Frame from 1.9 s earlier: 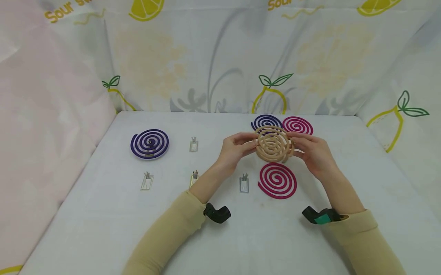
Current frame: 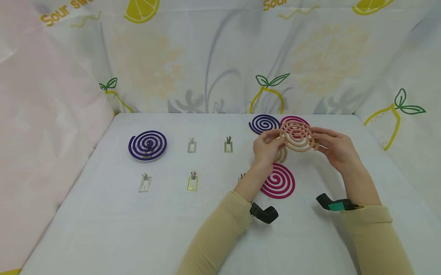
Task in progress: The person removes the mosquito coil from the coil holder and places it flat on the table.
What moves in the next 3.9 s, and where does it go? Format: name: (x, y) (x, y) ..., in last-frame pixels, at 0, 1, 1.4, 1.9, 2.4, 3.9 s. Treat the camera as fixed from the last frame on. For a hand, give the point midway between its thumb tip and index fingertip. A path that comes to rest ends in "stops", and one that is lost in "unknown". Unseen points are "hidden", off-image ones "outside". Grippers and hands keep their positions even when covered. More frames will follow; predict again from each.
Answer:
tan spiral mosquito coil: (298, 137) (299, 143) (299, 146) (302, 149) (303, 151) (306, 151)
left hand: (281, 134) (280, 141) (282, 145) (284, 148) (285, 149) (292, 150)
right hand: (309, 129) (310, 135) (311, 139) (313, 141) (315, 143) (317, 142)

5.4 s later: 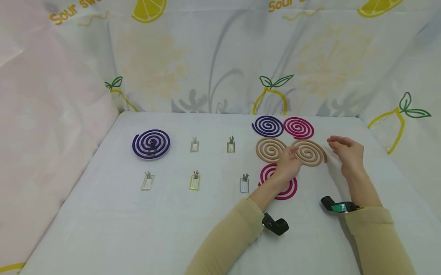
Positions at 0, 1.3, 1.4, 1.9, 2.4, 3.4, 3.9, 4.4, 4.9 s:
left hand: (298, 154) (204, 151) (196, 152) (160, 143) (129, 138) (125, 139) stops
right hand: (325, 139) (276, 137) (273, 139) (233, 141) (194, 132) (164, 148) stops

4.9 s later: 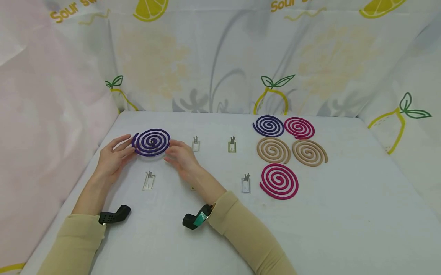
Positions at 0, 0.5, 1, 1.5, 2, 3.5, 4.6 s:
purple spiral mosquito coil: (152, 142) (152, 141) (157, 140) (162, 140) (166, 140) (205, 148) (245, 154)
left hand: (127, 141) (128, 140) (131, 139) (136, 139) (142, 138) (184, 146) (224, 151)
right hand: (163, 146) (164, 145) (170, 141) (174, 138) (176, 139) (218, 145) (258, 150)

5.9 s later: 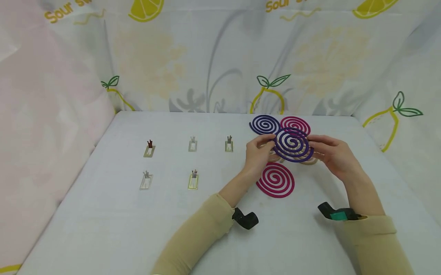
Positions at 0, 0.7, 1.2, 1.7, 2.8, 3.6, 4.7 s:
purple spiral mosquito coil: (293, 145) (304, 154) (307, 161) (309, 169) (315, 179) (318, 182) (318, 183)
left hand: (272, 139) (280, 147) (283, 155) (288, 162) (295, 171) (298, 174) (300, 175)
right hand: (306, 139) (317, 147) (319, 154) (321, 162) (325, 170) (327, 166) (327, 166)

